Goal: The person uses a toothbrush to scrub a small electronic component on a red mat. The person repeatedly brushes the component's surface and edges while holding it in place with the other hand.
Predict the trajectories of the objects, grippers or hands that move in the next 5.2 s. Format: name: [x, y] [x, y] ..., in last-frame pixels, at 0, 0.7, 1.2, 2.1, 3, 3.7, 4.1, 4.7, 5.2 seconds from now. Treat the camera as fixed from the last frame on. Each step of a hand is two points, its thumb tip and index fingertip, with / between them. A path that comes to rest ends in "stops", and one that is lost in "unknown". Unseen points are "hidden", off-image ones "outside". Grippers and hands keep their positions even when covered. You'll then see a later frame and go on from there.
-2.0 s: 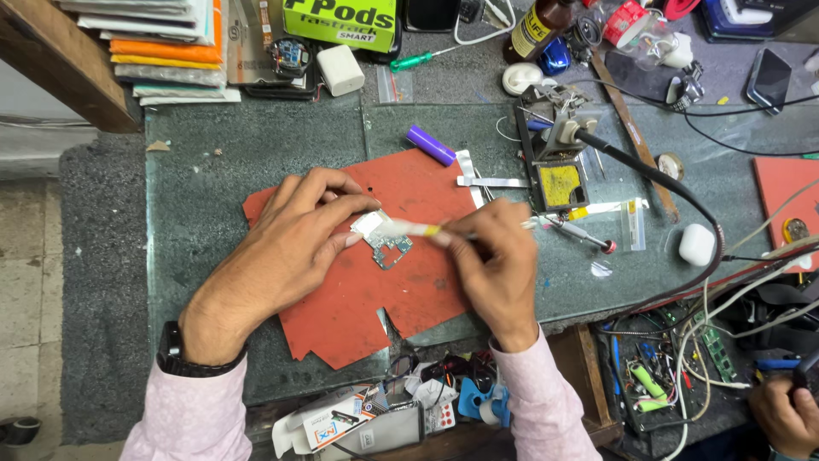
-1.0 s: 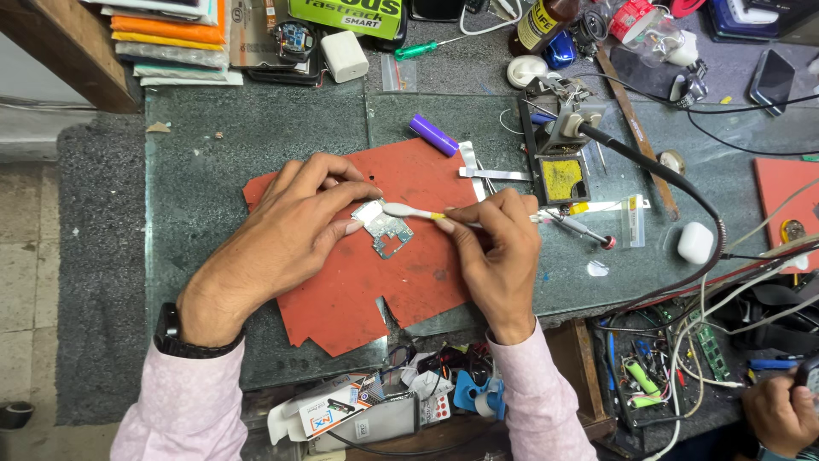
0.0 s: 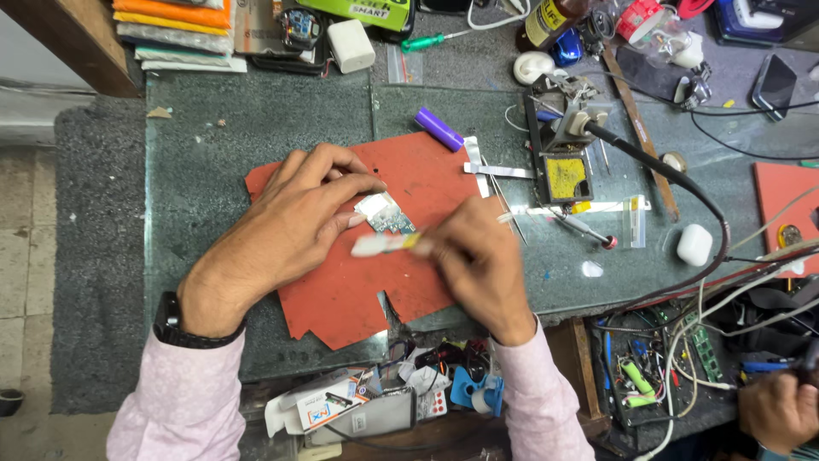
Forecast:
white and yellow toothbrush: [415, 239] [415, 237] [413, 239] [409, 260] [478, 204] stops
left hand: [352, 219]/[376, 185] [356, 216]/[377, 185] [350, 217]/[377, 184] [356, 222]/[377, 187] [362, 224]/[374, 184] [376, 241]/[386, 190] [379, 245]/[379, 196] [382, 250]/[375, 197] [381, 253]/[370, 197]
right hand: [434, 244]/[428, 240] [444, 241]/[431, 240] [444, 243]/[431, 237] [425, 261]/[423, 254] [476, 208]/[485, 201] [468, 210]/[477, 201] [465, 213]/[475, 199] stops

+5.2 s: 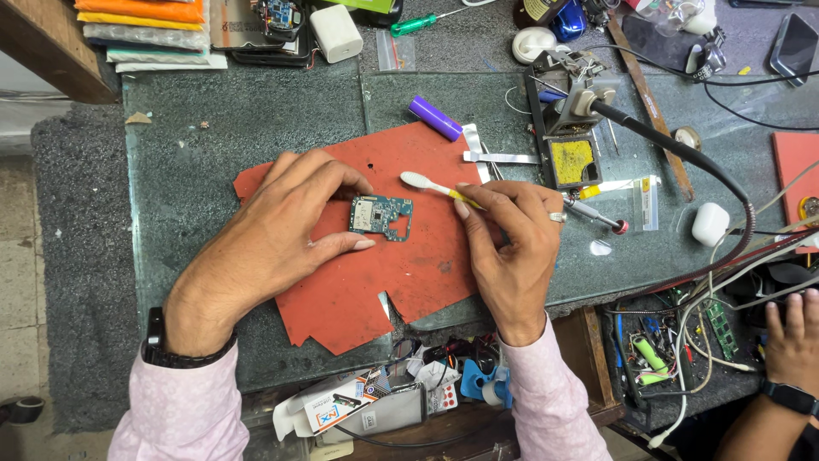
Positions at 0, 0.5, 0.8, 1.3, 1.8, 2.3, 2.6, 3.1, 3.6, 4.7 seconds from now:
white and yellow toothbrush: [465, 199] [446, 233] [438, 247] [423, 262] [405, 262] [407, 248] [473, 211] [451, 199] [430, 204] [443, 209]
small green circuit board: [381, 216] [379, 217] [378, 218] [381, 220] [378, 218] [380, 221] [365, 225] [370, 227] stops
left hand: [372, 253]/[358, 196] [370, 260]/[355, 199] [369, 258]/[354, 200] [372, 254]/[354, 199] [368, 254]/[351, 199] [369, 253]/[354, 201] [336, 217]/[369, 172] [368, 261]/[353, 196] [369, 277]/[350, 201] [369, 275]/[348, 201]
right hand: [462, 206]/[464, 189] [472, 253]/[457, 227] [464, 280]/[444, 241] [438, 306]/[429, 262] [421, 307]/[404, 258] [422, 286]/[407, 247] [492, 224]/[490, 200] [460, 203]/[464, 197] [431, 202]/[452, 201] [447, 201]/[467, 206]

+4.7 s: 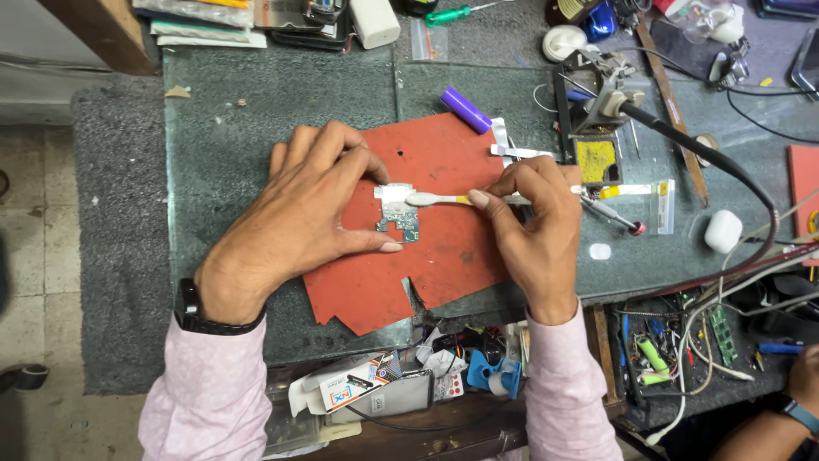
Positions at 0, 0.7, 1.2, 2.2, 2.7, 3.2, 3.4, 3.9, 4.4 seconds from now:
white and yellow toothbrush: [468, 200] [452, 221] [443, 225] [433, 227] [439, 213] [435, 217] [457, 218] [444, 222] [439, 216]
small green circuit board: [398, 213] [399, 212] [397, 211] [401, 212] [404, 214] [404, 210] [409, 208] [412, 203] [411, 201]
left hand: [392, 261]/[375, 186] [391, 263]/[378, 185] [390, 263]/[377, 185] [373, 202]/[381, 183] [384, 202]/[387, 186] stops
right hand: [473, 193]/[493, 199] [456, 218]/[474, 214] [454, 221]/[468, 220] [454, 233]/[441, 225] [464, 220]/[453, 209] [454, 219]/[446, 210] [464, 218]/[456, 206] [465, 227]/[458, 219] [458, 224]/[457, 215]

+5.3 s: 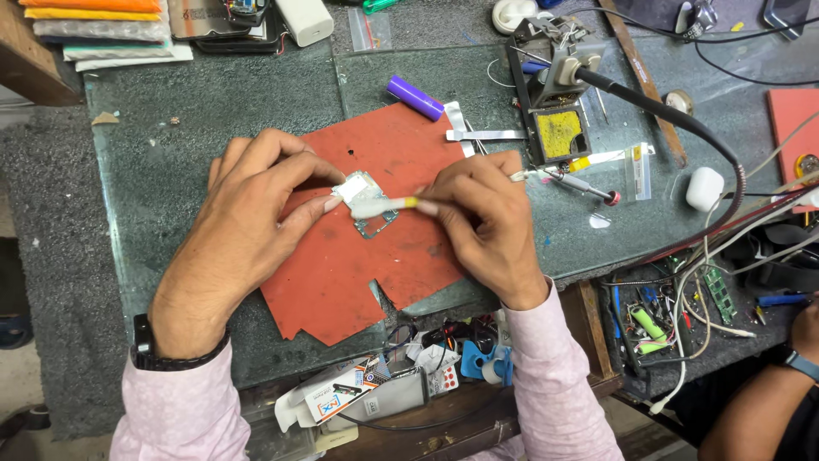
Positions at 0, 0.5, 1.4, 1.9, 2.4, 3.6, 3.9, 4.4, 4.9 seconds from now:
right hand: [427, 204]/[427, 201] [432, 200]/[432, 194] [428, 208]/[427, 202] [418, 214]/[420, 207] [434, 208]/[428, 200] [431, 197]/[440, 192] [427, 200]/[435, 197] [436, 192]/[441, 191] [429, 207]/[434, 200]

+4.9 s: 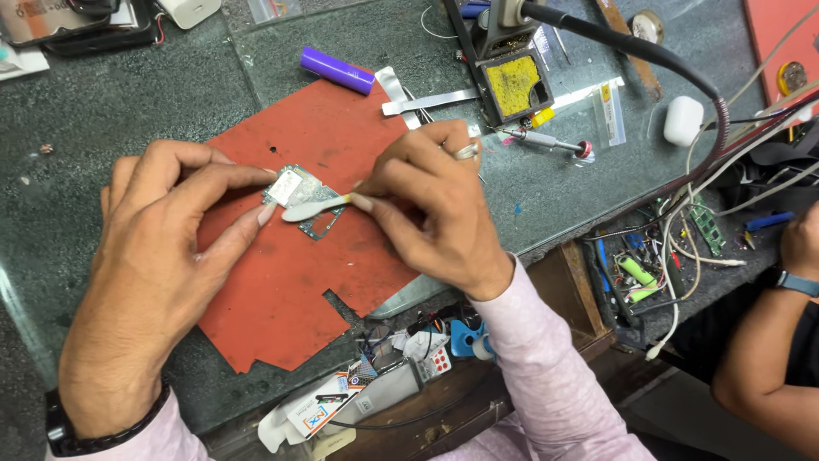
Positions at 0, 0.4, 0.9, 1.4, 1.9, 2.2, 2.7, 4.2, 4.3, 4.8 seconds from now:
white and yellow toothbrush: [351, 199] [358, 184] [348, 213] [376, 171] [353, 209] [372, 175] [355, 203] [360, 196] [359, 201] [374, 177]
right hand: [368, 205]/[371, 197] [371, 187]/[379, 181] [355, 219]/[362, 211] [383, 171]/[394, 169] [364, 211]/[372, 205] [384, 173]/[392, 172] [374, 202]/[375, 197] [386, 194]/[378, 193] [383, 203]/[377, 198] [386, 178]/[391, 174]

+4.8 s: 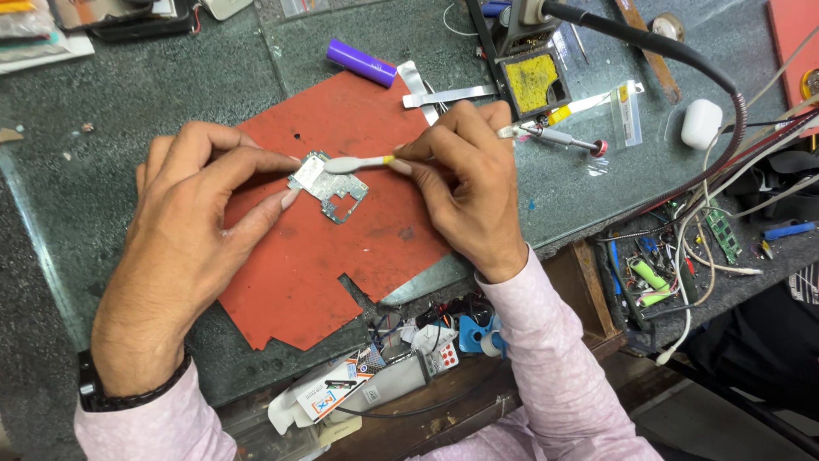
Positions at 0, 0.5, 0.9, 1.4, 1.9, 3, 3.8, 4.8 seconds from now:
white and yellow toothbrush: [390, 159] [391, 145] [411, 146] [373, 164] [390, 146] [381, 162] [397, 144] [394, 152]
small green circuit board: [329, 187] [321, 187] [322, 170] [326, 180] stops
left hand: [289, 205]/[286, 168] [294, 216]/[312, 140] [319, 223]/[282, 145] [323, 230]/[287, 170] stops
right hand: [402, 160]/[408, 156] [405, 148]/[410, 144] [420, 149]/[428, 142] [385, 167]/[391, 160] [400, 152]/[407, 148] [392, 168]/[397, 162] [405, 148]/[412, 141] [400, 160]/[409, 155]

